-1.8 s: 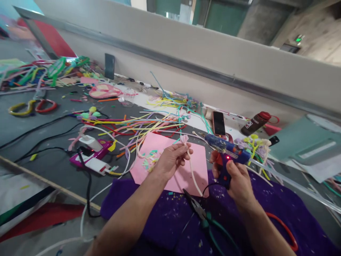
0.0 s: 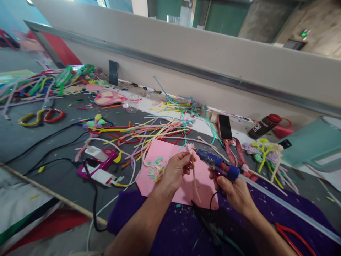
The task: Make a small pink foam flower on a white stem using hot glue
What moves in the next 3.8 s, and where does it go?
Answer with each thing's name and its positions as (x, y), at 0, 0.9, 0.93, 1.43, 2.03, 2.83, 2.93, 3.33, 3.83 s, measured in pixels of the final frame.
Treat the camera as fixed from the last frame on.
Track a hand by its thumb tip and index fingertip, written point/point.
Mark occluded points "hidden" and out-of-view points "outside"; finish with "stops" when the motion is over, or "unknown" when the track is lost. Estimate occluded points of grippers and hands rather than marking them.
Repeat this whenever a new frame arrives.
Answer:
pink flower on white stem: (193, 173) (194, 174) (194, 174) (193, 173) (192, 173) (182, 165) (173, 161) (168, 160) (162, 162)
blue hot glue gun: (219, 165) (217, 166) (217, 166) (219, 165) (217, 166) (222, 166) (215, 165) (205, 167) (199, 170)
left hand: (194, 156)/(194, 159) (194, 156)/(194, 159) (194, 156)/(194, 159) (193, 156)/(194, 159) (193, 156)/(194, 159) (183, 149)/(183, 152) (174, 146)/(175, 146) (169, 144)/(171, 144) (164, 147)/(165, 147)
right hand: (217, 177)/(211, 180) (214, 177)/(208, 175) (214, 177)/(208, 175) (216, 178)/(209, 175) (215, 179)/(209, 176) (217, 179)/(214, 174) (213, 178)/(214, 169) (207, 176)/(208, 168) (205, 176)/(205, 168)

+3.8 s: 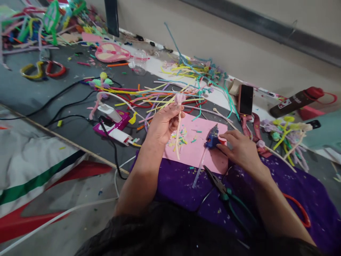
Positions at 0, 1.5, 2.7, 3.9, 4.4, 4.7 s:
pink flower on white stem: (178, 125) (198, 139) (197, 144) (190, 147) stops
left hand: (182, 108)/(183, 109) (204, 122)/(201, 128) (202, 123)/(201, 129) (208, 134)/(206, 138) stops
right hand: (219, 145)/(219, 138) (209, 127)/(207, 129) (208, 124)/(206, 123) (220, 127)/(218, 129) (218, 128)/(215, 129) (218, 127)/(215, 128)

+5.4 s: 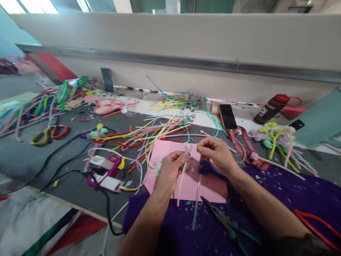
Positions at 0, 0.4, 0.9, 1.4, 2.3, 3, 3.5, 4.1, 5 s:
pink flower on white stem: (183, 173) (187, 169) (187, 170) (187, 170) (186, 175) (187, 174) (186, 171) (189, 168) (189, 172)
right hand: (198, 149)/(199, 150) (191, 155)/(192, 154) (193, 152)/(193, 155) stops

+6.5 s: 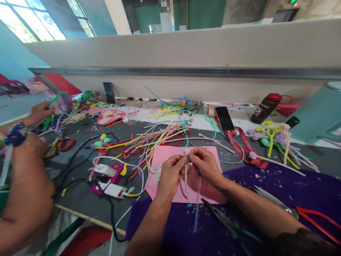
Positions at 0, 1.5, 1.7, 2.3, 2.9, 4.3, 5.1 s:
right hand: (189, 156)/(191, 159) (183, 163)/(184, 166) (185, 161)/(185, 165) (183, 164)/(184, 168) (181, 166)/(183, 170) (182, 165)/(185, 167) (182, 165)/(185, 167)

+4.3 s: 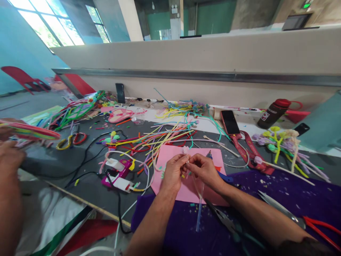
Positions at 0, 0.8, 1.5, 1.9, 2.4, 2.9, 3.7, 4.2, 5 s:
pink flower on white stem: (192, 174) (192, 175) (193, 171) (178, 165) (177, 166) (166, 169) (169, 170) (174, 171) (184, 173)
left hand: (189, 157)/(189, 158) (189, 156)/(190, 158) (189, 157)/(190, 157) (174, 153)/(175, 153) (174, 152)/(177, 153) (166, 152)/(168, 153) (169, 152)/(173, 154) (174, 153)/(176, 156) (183, 154)/(185, 159)
right hand: (187, 164)/(190, 166) (187, 164)/(190, 166) (190, 163)/(191, 165) (203, 147)/(203, 150) (191, 162)/(193, 162) (188, 163)/(191, 164) (181, 167)/(183, 167) (183, 162)/(181, 159) (188, 154)/(187, 156)

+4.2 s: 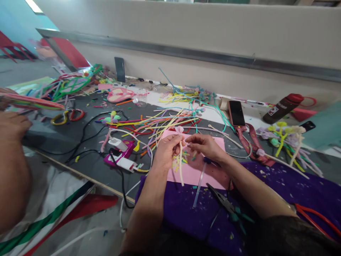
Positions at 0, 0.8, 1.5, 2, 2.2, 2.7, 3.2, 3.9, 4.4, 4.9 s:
pink flower on white stem: (181, 155) (191, 158) (193, 162) (194, 164) (193, 165) (193, 165) (193, 163) (192, 162) (190, 166) (192, 167)
small teal craft piece: hidden (193, 139) (197, 140) (201, 143) (199, 143) (202, 139) (204, 134) (204, 133) (209, 134) (204, 141)
left hand: (182, 137)/(184, 140) (190, 139)/(192, 144) (195, 141)/(195, 146) (195, 143)/(195, 146) (196, 144)/(196, 145) (196, 144)/(196, 148) (198, 145)/(194, 150) (197, 144)/(197, 147) (196, 143)/(199, 147) (198, 144)/(201, 147)
right hand: (190, 147)/(187, 144) (196, 140)/(194, 141) (199, 142)/(197, 144) (202, 145)/(200, 146) (203, 145)/(200, 146) (200, 146)/(199, 146) (207, 134)/(207, 134) (207, 132)/(205, 131) (212, 136)/(210, 136) (208, 142)/(206, 142)

